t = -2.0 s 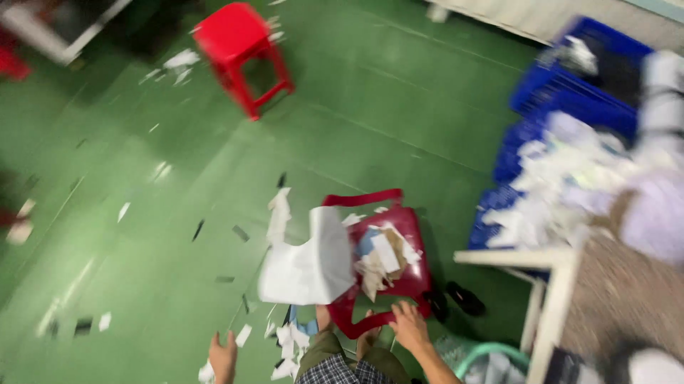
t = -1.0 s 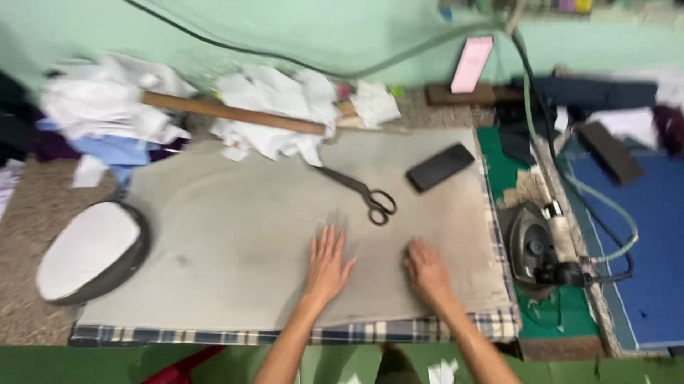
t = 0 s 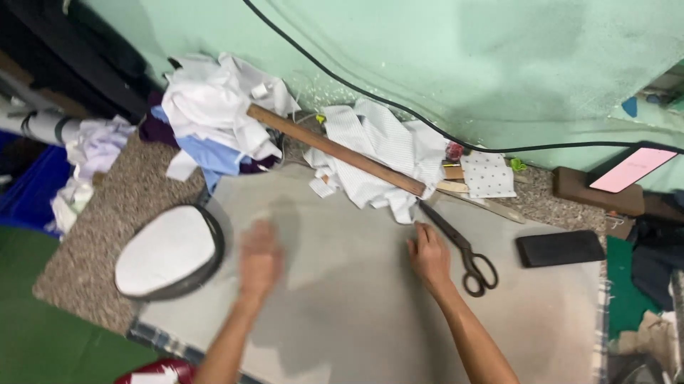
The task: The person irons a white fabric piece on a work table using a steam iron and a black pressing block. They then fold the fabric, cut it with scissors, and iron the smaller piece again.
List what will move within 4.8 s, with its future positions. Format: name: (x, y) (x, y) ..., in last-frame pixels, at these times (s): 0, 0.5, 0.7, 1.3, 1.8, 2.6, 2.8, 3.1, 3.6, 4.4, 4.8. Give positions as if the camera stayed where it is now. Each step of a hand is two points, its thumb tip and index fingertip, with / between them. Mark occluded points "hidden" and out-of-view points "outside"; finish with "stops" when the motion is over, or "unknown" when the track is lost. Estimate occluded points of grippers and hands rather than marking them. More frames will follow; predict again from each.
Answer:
large black scissors: (462, 245) (462, 245) (462, 245) (462, 245) (462, 245) (462, 252) (506, 301) outside outside (509, 284) (492, 266)
wooden ruler: (337, 150) (338, 136) (330, 123) (346, 194) stops
white dotted fabric piece: hidden (380, 162) (369, 141) (282, 353) outside (429, 374) stops
white dotted fabric piece: hidden hidden hidden (349, 252) (411, 270) (345, 310) (337, 311) (333, 315) stops
left hand: (281, 250)/(273, 228) (304, 250)/(293, 225) (303, 249)/(293, 225) (313, 254)/(301, 229) (401, 267)/(420, 259) (319, 361)/(321, 338) (357, 348)/(360, 332) (364, 336)/(365, 312) (363, 336)/(361, 313) outside outside
right hand: (409, 240)/(419, 224) (380, 155)/(381, 161) (352, 138)/(353, 146) outside outside (482, 290)/(480, 260) (510, 342)/(518, 316) outside outside (508, 318)/(516, 303) (502, 313)/(504, 292)

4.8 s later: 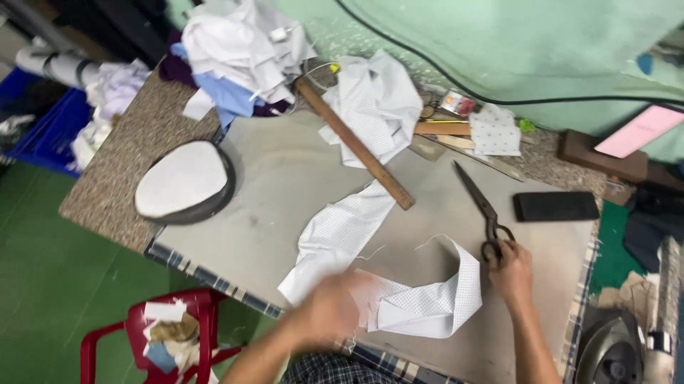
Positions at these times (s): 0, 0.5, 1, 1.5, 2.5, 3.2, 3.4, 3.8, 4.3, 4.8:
white dotted fabric piece: (422, 304) (408, 316) (421, 324) (425, 322) (358, 323) (364, 291) (354, 287) (348, 301) stops
white dotted fabric piece: (336, 237) (331, 184) (357, 95) stops
steam iron: (618, 352) (618, 352) (618, 352) (618, 352) (618, 352) (618, 352) (618, 352) (618, 352) (618, 352) (634, 376)
left hand: (370, 316)/(380, 290) (326, 163)/(324, 158) (406, 206)/(401, 176) (430, 361)/(444, 292) (283, 239)/(290, 236) (366, 308)/(361, 277) (308, 254)/(297, 230) (309, 275)/(299, 245) (344, 324)/(341, 288) (546, 248)/(557, 218)
right hand: (492, 258)/(498, 239) (477, 321)/(472, 317) (482, 337)/(462, 344) (450, 336)/(448, 307) (457, 325)/(457, 315) (390, 313)/(409, 291) (390, 312)/(408, 291) (388, 312)/(407, 290) (425, 347)/(443, 326) outside

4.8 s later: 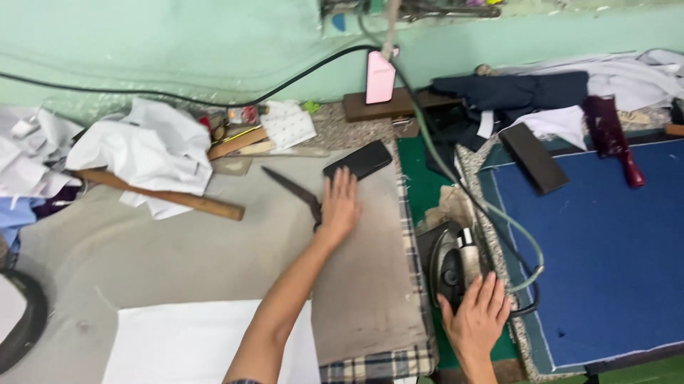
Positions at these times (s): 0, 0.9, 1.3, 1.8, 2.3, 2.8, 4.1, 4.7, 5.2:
black pressing block: (358, 162) (198, 329) (41, 346) (25, 362) (33, 350) (182, 288) (213, 245) (206, 230) (206, 230)
steam iron: (460, 275) (442, 283) (255, 356) (124, 369) (196, 359) (279, 320) (284, 315) (291, 316) (237, 347)
left hand: (361, 206)/(353, 178) (204, 353)/(186, 333) (60, 367)/(34, 357) (39, 377)/(16, 370) (49, 372)/(25, 363) (177, 315)/(171, 292) (211, 267)/(217, 239) (211, 354)/(188, 328) (166, 360)/(142, 343)
right hand: (439, 296)/(475, 277) (423, 280)/(440, 273) (224, 364)/(238, 332) outside/(93, 354) (150, 365)/(179, 355) (249, 315)/(278, 309) (261, 303)/(288, 297) (265, 310)/(289, 308) (195, 361)/(217, 341)

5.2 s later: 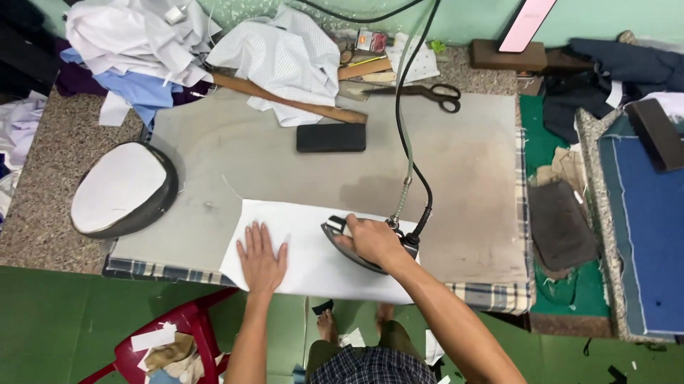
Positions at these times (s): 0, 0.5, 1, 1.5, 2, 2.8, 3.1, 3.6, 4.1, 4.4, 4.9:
black pressing block: (330, 138) (330, 138) (330, 138) (330, 138) (332, 158) (374, 288) (421, 239) (417, 227) stops
steam iron: (359, 243) (380, 266) (382, 247) (416, 218) (415, 217) (361, 231) (315, 223) (316, 222) (304, 224) (295, 219) (311, 252)
left hand: (287, 245)/(264, 227) (286, 246)/(265, 229) (287, 243)/(267, 226) (341, 165)/(324, 141) (342, 170)/(327, 147) (380, 309)/(362, 288) (424, 249)/(431, 228) (429, 252)/(416, 241) (279, 250)/(247, 251) (278, 251)/(247, 255) (259, 263)/(232, 256)
right hand: (339, 239)/(353, 229) (364, 251)/(386, 244) (370, 236)/(388, 230) (401, 214)/(407, 203) (406, 214)/(402, 200) (345, 232)/(356, 215) (301, 224)/(314, 208) (298, 221)/(312, 206) (288, 225)/(300, 207) (279, 216)/(291, 200) (296, 264)/(306, 244)

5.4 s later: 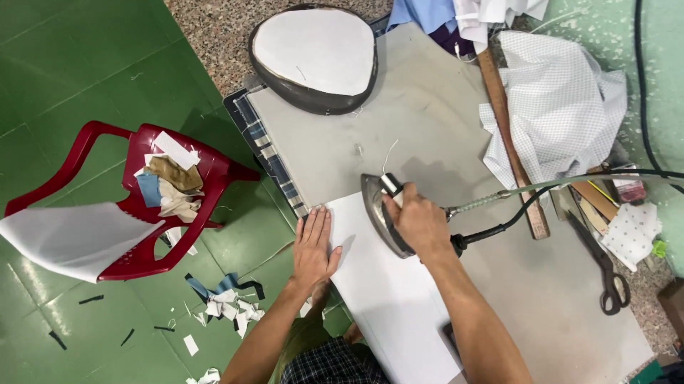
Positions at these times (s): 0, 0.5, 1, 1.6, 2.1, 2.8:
black pressing block: (453, 339) (453, 339) (453, 339) (453, 339) (473, 354) (439, 294)
steam iron: (392, 215) (400, 217) (399, 224) (392, 206) (393, 211) (379, 221)
left hand: (343, 247)/(330, 214) (344, 245)/(331, 215) (343, 246)/(331, 216) (342, 245)/(329, 215) (457, 339)/(480, 331) (463, 311)/(470, 312)
right hand: (385, 201)/(406, 201) (390, 198)/(407, 188) (388, 210)/(410, 208) (380, 191)/(404, 189) (383, 190)/(407, 188) (367, 210)/(390, 199)

